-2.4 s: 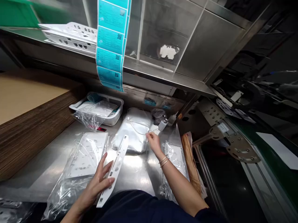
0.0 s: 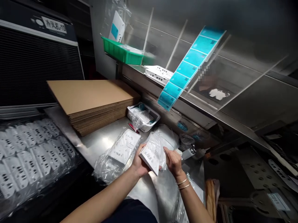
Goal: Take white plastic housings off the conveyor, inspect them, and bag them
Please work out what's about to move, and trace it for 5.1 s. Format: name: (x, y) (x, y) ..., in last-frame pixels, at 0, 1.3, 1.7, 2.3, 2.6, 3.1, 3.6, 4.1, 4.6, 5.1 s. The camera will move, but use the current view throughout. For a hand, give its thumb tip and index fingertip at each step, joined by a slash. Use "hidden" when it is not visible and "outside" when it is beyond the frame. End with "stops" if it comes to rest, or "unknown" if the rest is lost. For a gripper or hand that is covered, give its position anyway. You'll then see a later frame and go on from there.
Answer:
white plastic housing: (152, 155) hidden hidden hidden (129, 145) stops
white plastic housing: outside outside outside (256, 191) (181, 168) (169, 157) (169, 162) (170, 162) (167, 160) (174, 158)
clear plastic bag: (157, 147) hidden hidden hidden (125, 150) stops
right hand: (164, 153)/(160, 148) (266, 220)/(257, 206) unknown

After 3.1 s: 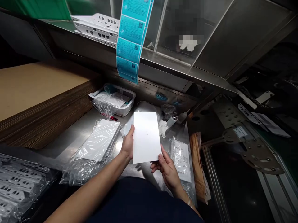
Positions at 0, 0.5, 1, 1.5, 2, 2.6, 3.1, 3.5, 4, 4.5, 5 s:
white plastic housing: (146, 137) (150, 141) (147, 140) (140, 140) (153, 137) (162, 134) (160, 147) (152, 141) (153, 141) (159, 145) (163, 141)
left hand: (134, 126)/(148, 129) (136, 129)/(145, 130) (136, 129)/(143, 129) (130, 129)/(141, 132) (153, 141)/(149, 128) (158, 158)/(151, 132) (151, 158)/(148, 133) unknown
right hand: (161, 154)/(161, 144) (169, 135)/(170, 128) (160, 134)/(164, 126) (176, 135)/(172, 135) (163, 138)/(154, 141) (166, 140)/(159, 137) (161, 151)/(162, 146) (165, 144)/(159, 144) (168, 141)/(165, 141) (157, 150)/(154, 156) (155, 151)/(151, 155)

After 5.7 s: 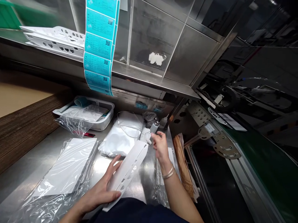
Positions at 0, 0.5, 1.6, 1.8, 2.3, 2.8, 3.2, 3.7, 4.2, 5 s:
white plastic housing: (127, 173) (94, 155) (91, 147) (87, 147) (67, 168) (88, 169) (102, 164) (104, 147) (146, 156) (206, 206)
clear plastic bag: hidden hidden hidden hidden (119, 139) (120, 138) (114, 141) (110, 139) (146, 168) (204, 214)
small white wipe: (146, 136) (142, 137) (107, 154) (143, 133) (141, 136) (141, 136) (141, 136) (141, 136) hidden hidden
left hand: (117, 187)/(119, 156) (65, 170)/(101, 148) (66, 163)/(93, 140) (61, 161)/(87, 139) (47, 178)/(69, 160) (86, 172)/(92, 167) (97, 171)/(98, 160) (89, 146)/(108, 139) (140, 185)/(149, 167) unknown
right hand: (151, 135)/(155, 133) (145, 138)/(144, 135) (112, 152)/(110, 155) (139, 138)/(139, 138) (118, 152)/(116, 154) (117, 149)/(117, 150) (126, 131)/(126, 136) (117, 133)/(114, 132) (158, 159)/(160, 147) outside

